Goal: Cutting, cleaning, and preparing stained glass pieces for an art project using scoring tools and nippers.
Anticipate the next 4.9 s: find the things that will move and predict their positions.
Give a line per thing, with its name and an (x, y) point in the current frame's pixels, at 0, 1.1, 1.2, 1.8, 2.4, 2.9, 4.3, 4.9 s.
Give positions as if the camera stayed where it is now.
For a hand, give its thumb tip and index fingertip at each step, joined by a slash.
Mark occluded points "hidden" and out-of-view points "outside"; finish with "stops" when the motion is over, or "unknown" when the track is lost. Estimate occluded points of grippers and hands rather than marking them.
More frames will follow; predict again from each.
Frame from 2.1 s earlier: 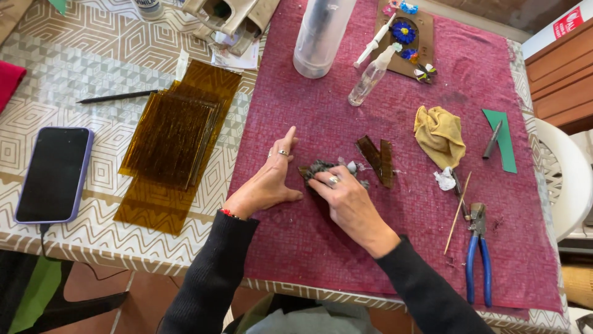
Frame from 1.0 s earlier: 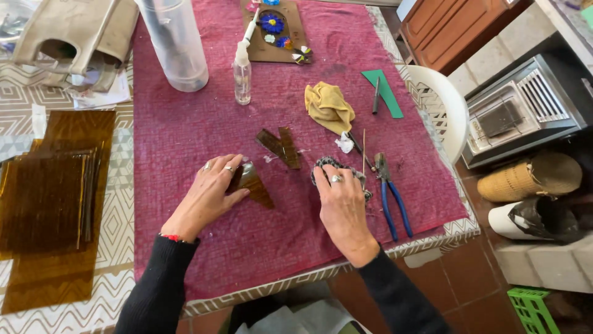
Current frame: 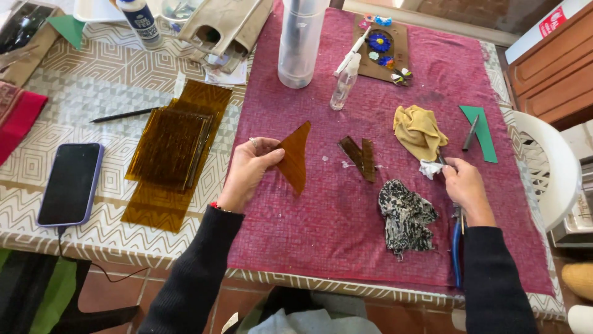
curved triangular amber glass piece: (295, 156) (286, 168) (286, 167) (256, 161) (256, 161) (227, 153) (221, 148) (220, 151)
pen-shaped glass cutter: (443, 161) (485, 149) (510, 149) (330, 199) (321, 187) (327, 161) (313, 165) (313, 165)
left hand: (279, 151)/(280, 145) (281, 187)/(270, 169) (286, 188)/(274, 169) (306, 186)/(306, 163) (284, 164)/(288, 156) (283, 199)/(290, 189) stops
right hand: (446, 167)/(448, 160) (486, 150)/(490, 145) (507, 149)/(518, 143) (331, 208)/(332, 193) (319, 205)/(318, 183) (336, 141)/(329, 162) (315, 144)/(313, 166) (314, 143)/(314, 167)

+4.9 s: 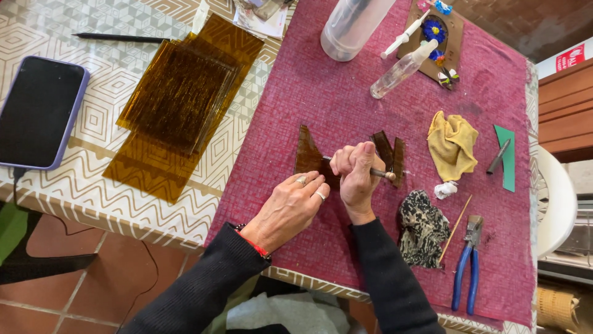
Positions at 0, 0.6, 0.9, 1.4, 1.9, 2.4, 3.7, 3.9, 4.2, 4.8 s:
curved triangular amber glass piece: (310, 160) (310, 159) (310, 160) (318, 160) (321, 160) (354, 172) (437, 205) (430, 207) (421, 207) (385, 179)
pen-shaped glass cutter: (359, 167) (364, 174) (366, 177) (371, 190) (370, 204) (369, 213) (406, 172) stops
blue-handled pliers: (468, 258) (468, 258) (468, 258) (468, 258) (468, 258) (468, 258) (451, 244) (452, 241) (481, 238) (364, 206)
left hand: (316, 198)/(323, 187) (316, 197)/(322, 185) (315, 198)/(322, 187) (311, 201)/(323, 185) (314, 201)/(325, 187) (312, 201)/(327, 184) (327, 184)/(320, 133) (323, 173)/(318, 122) (333, 163)/(336, 147) (326, 139)/(326, 126)
right hand: (372, 145)/(358, 169) (379, 153)/(365, 177) (384, 155)/(368, 179) (391, 169)/(371, 191) (396, 183)/(371, 200) (394, 196)/(367, 211) (442, 269)/(461, 267) (453, 267)/(460, 267) (493, 265)/(474, 277) (365, 244)/(361, 228)

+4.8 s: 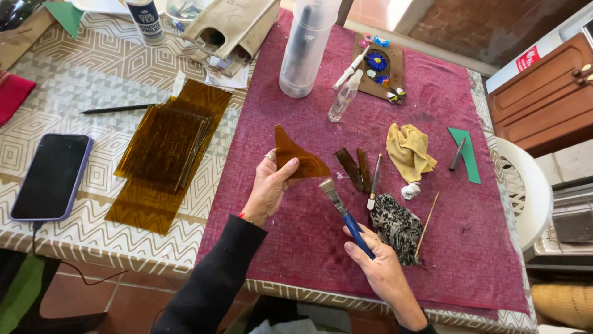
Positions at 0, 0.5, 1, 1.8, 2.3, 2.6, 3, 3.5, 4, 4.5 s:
curved triangular amber glass piece: (296, 158) (295, 157) (295, 159) (295, 159) (294, 159) (280, 151) (282, 151) (286, 155) (286, 157) (293, 160)
blue-handled pliers: (347, 216) (342, 200) (343, 201) (342, 201) (334, 198) (335, 198) (328, 178) (335, 173) (347, 169) (440, 194)
small amber glass sliver: hidden hidden hidden hidden hidden (312, 164) (306, 149) (310, 147) (320, 149) (320, 149)
left hand: (294, 159)/(294, 149) (295, 161)/(294, 148) (296, 164)/(294, 149) (296, 165)/(294, 149) (293, 161)/(290, 148) (281, 153)/(278, 144) (284, 154)/(281, 143) (288, 155)/(283, 144) (287, 158)/(284, 143) (297, 162)/(287, 143)
right hand: (347, 247)/(343, 233) (343, 229)/(339, 219) (342, 225)/(362, 217) (346, 239)/(352, 227) (353, 237)/(337, 200) (352, 235)/(339, 197) (335, 203)/(335, 183) (353, 202)/(344, 186) (361, 200)/(351, 189) (426, 216)/(435, 208)

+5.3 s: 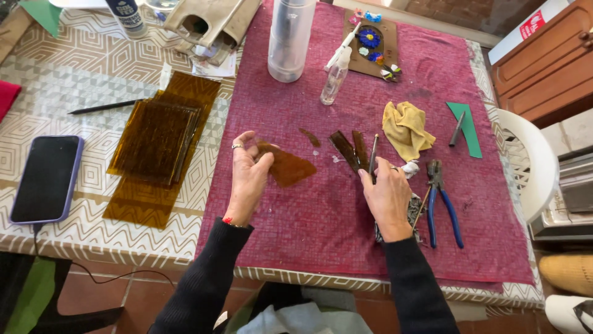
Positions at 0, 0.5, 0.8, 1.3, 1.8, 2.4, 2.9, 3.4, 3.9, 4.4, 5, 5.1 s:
curved triangular amber glass piece: (286, 166) (298, 168) (310, 178) (306, 177) (299, 175) (299, 172) (294, 171) stops
pen-shaped glass cutter: (372, 160) (407, 148) (389, 187) (320, 169) (291, 159) (286, 157) (288, 153) (286, 160) (284, 155) (268, 158) stops
left hand: (269, 153)/(256, 132) (290, 180)/(278, 172) (301, 213)/(299, 195) (303, 229)/(307, 214) (306, 240)/(308, 225) (307, 238)/(307, 227) (299, 227)/(302, 211) (292, 184)/(292, 176) (291, 193)/(283, 176) (303, 247)/(305, 230) stops
right hand: (362, 170)/(375, 162) (398, 164)/(395, 156) (380, 182)/(385, 179) (359, 159)/(331, 178) (342, 152)/(332, 177) (335, 151)/(328, 176) (352, 145)/(336, 168) (365, 151)/(344, 169) (355, 148)/(337, 174) (328, 156)/(322, 178) stops

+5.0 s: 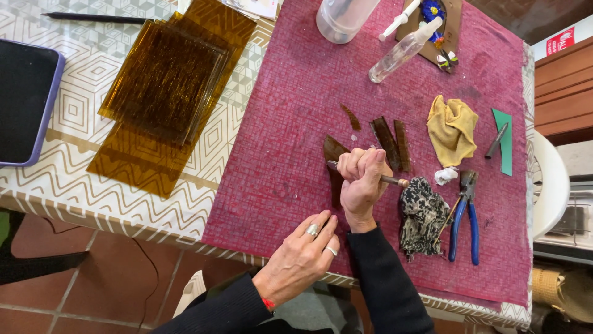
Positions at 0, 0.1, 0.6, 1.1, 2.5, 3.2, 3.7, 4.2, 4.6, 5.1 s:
pen-shaped glass cutter: (367, 173) (366, 174) (366, 175) (364, 175) (360, 176) (360, 174) (361, 175) (360, 178) (361, 182) (363, 188)
right hand: (383, 152)/(365, 173) (383, 152)/(365, 174) (383, 153)/(363, 174) (381, 153)/(363, 174) (373, 150)/(359, 173) (377, 150)/(363, 173) (378, 151)/(362, 173) (378, 153)/(363, 176) (379, 158)/(362, 180) (380, 163)/(363, 187)

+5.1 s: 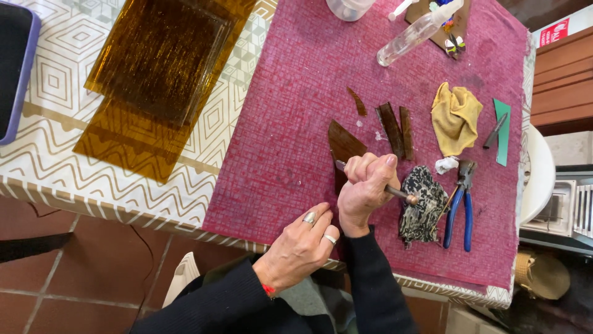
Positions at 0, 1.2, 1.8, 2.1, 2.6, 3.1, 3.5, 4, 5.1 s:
pen-shaped glass cutter: (375, 182) (374, 202) (374, 212) (373, 214) (371, 222) (380, 236) (452, 161) (439, 163) (439, 163)
blue-handled pliers: (461, 199) (461, 199) (461, 199) (461, 199) (461, 199) (461, 199) (461, 199) (461, 199) (472, 194)
left hand: (328, 238)/(328, 230) (328, 238)/(329, 228) (327, 235)/(328, 226) (326, 236)/(328, 226) (325, 237)/(328, 229) (320, 232)/(329, 226) (340, 160)/(351, 146) (342, 155)/(339, 120) (331, 153)/(330, 109)
right hand: (394, 156)/(373, 180) (398, 181)/(372, 201) (397, 190)/(372, 209) (396, 192)/(368, 213) (394, 200)/(367, 218) (403, 216)/(374, 230) (442, 153)/(457, 144) (433, 171)/(456, 154) (477, 217)/(472, 231)

